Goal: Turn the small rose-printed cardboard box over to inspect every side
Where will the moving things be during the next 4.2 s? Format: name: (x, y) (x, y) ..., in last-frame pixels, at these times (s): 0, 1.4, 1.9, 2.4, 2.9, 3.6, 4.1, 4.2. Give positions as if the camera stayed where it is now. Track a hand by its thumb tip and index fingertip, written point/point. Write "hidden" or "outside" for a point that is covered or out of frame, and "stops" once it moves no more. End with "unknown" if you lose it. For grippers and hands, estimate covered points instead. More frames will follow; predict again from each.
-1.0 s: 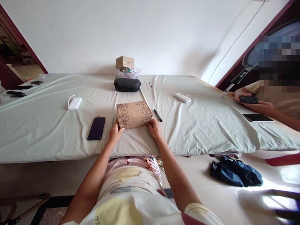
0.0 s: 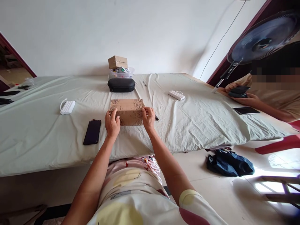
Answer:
left hand: (118, 116)/(116, 109) (118, 124)/(112, 114) (118, 126)/(113, 115) (118, 125)/(113, 115) (115, 122)/(111, 116) (129, 109)/(124, 109) (117, 109)/(115, 110) (115, 109)/(111, 109)
right hand: (144, 108)/(142, 110) (144, 109)/(142, 109) (141, 109)/(142, 110) (137, 109)/(142, 109) (136, 109)/(142, 109) (134, 108)/(141, 108) (139, 107)/(139, 108) (141, 107)/(140, 108)

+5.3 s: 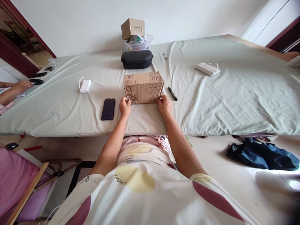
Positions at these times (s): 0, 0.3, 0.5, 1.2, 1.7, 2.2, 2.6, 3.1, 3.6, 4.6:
left hand: (128, 101)/(128, 100) (127, 97)/(127, 96) (127, 96)/(127, 94) (137, 100)/(138, 94) (141, 102)/(144, 95) (133, 100)/(132, 93) (130, 101)/(128, 98) (131, 101)/(127, 97) (142, 103)/(125, 94) (128, 98)/(125, 95)
right hand: (159, 102)/(158, 98) (162, 95)/(162, 93) (167, 92)/(165, 90) (160, 94)/(158, 93) (149, 100)/(144, 95) (159, 96)/(159, 90) (156, 98)/(159, 95) (157, 101)/(159, 94) (146, 101)/(164, 90) (159, 95)/(160, 94)

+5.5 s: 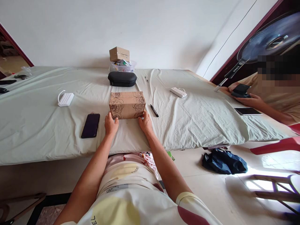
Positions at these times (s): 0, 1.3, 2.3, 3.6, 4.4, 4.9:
left hand: (116, 118)/(111, 112) (115, 114)/(113, 110) (126, 118)/(125, 110) (125, 118)/(119, 113) (119, 115)/(113, 106) (121, 118)/(121, 111)
right hand: (140, 118)/(141, 111) (145, 112)/(144, 109) (134, 117)/(132, 111) (137, 116)/(138, 113) (136, 114)/(138, 110) (134, 116)/(137, 118)

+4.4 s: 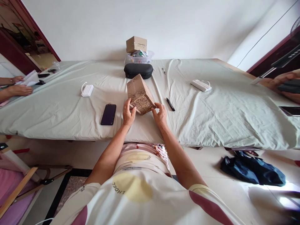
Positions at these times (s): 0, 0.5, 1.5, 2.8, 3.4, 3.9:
small rose-printed cardboard box: (140, 94) (146, 96) (144, 97) (145, 102) stops
left hand: (135, 107)/(130, 98) (136, 111)/(136, 104) (133, 107)/(133, 104) (137, 109)/(132, 99) (144, 113)/(142, 104) (132, 108)/(131, 100)
right hand: (152, 108)/(154, 104) (150, 110)/(152, 112) (155, 106)/(157, 105) (147, 113)/(146, 108) (152, 108)/(149, 105) (161, 106)/(161, 104)

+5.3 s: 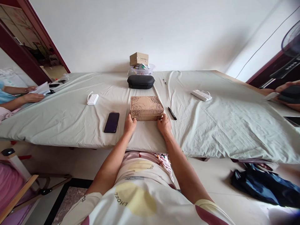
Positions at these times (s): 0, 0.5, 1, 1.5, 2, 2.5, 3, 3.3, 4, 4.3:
left hand: (134, 118)/(133, 114) (133, 119)/(133, 114) (133, 116)/(131, 111) (131, 114)/(130, 109) (133, 118)/(130, 113) (132, 114)/(131, 109) (137, 115)/(133, 109) (144, 119)/(142, 111) (138, 116)/(137, 110) (137, 115)/(135, 111)
right hand: (159, 120)/(160, 114) (159, 121)/(160, 115) (160, 118)/(161, 111) (163, 115)/(165, 108) (158, 121)/(159, 115) (164, 115)/(167, 109) (156, 117)/(154, 115) (145, 122)/(142, 116) (158, 114)/(157, 115) (160, 114)/(164, 110)

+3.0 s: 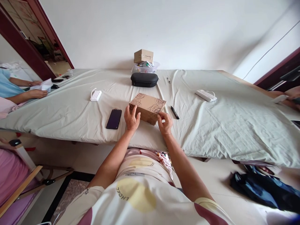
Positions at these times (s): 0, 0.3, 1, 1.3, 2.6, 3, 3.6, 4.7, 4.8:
left hand: (140, 113)/(136, 107) (147, 118)/(144, 110) (140, 115)/(139, 109) (139, 114)/(138, 109) (144, 119)/(143, 118) (137, 114)/(134, 107) (137, 116)/(137, 111) (143, 116)/(134, 106) (145, 118)/(139, 107)
right hand: (158, 116)/(157, 114) (148, 121)/(145, 115) (160, 113)/(159, 114) (163, 113)/(167, 109) (161, 114)/(160, 113) (164, 114)/(162, 113) (159, 115)/(161, 110) (146, 124)/(145, 125) (149, 122)/(147, 120)

